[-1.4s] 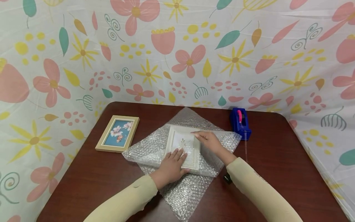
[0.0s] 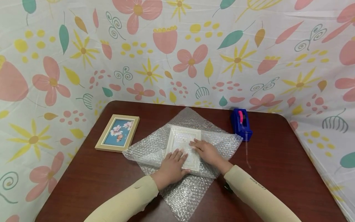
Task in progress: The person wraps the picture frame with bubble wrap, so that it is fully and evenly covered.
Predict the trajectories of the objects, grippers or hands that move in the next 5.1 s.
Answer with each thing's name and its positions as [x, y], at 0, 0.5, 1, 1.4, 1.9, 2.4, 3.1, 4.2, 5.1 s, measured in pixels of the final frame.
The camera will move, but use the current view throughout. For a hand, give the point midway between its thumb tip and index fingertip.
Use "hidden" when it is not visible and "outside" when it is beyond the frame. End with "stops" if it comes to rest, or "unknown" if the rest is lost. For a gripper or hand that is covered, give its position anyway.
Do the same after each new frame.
right hand: [197, 145] [197, 148] [198, 149] [198, 149] [198, 149] [198, 149] [197, 149] [217, 182] [224, 159]

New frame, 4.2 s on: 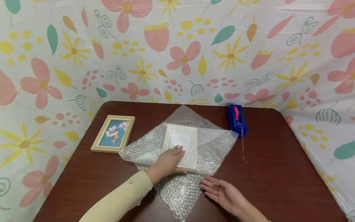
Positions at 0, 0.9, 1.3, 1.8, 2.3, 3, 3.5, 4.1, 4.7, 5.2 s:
right hand: [214, 179] [220, 156] [227, 142] [222, 132] [205, 128] [195, 132] [191, 138] [191, 142] [189, 146] [188, 147]

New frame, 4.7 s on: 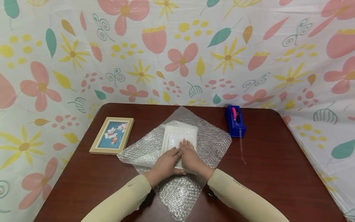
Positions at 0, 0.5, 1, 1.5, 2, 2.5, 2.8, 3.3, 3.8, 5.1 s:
left hand: [190, 163] [185, 158] [185, 159] [186, 160] [186, 159] [174, 141] [158, 160] [156, 165] [159, 161] [182, 152]

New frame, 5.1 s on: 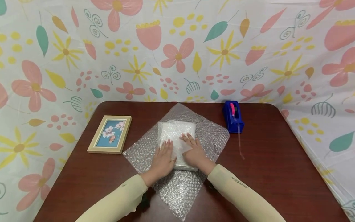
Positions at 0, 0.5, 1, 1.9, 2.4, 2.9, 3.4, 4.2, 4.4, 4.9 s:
left hand: [180, 149] [183, 154] [189, 165] [189, 165] [190, 165] [188, 157] [188, 157] unknown
right hand: [190, 153] [190, 140] [188, 140] [189, 140] [189, 152] stops

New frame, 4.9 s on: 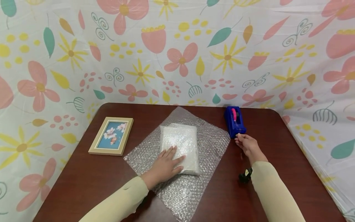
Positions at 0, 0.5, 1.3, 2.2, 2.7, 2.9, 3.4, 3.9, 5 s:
strip of clear tape: [241, 148] [239, 149] [225, 144] [179, 145] [174, 146] [174, 146] [173, 145] [173, 144] [180, 142]
right hand: [242, 135] [241, 137] [226, 135] [177, 145] [174, 147] [174, 148] [173, 149] [178, 147] [190, 140]

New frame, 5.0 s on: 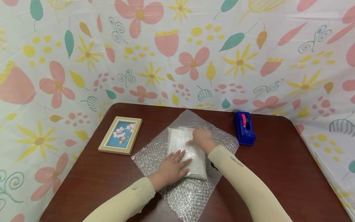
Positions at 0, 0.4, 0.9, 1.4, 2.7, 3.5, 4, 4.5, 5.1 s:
right hand: [197, 143] [204, 140] [205, 141] [208, 139] [207, 146] unknown

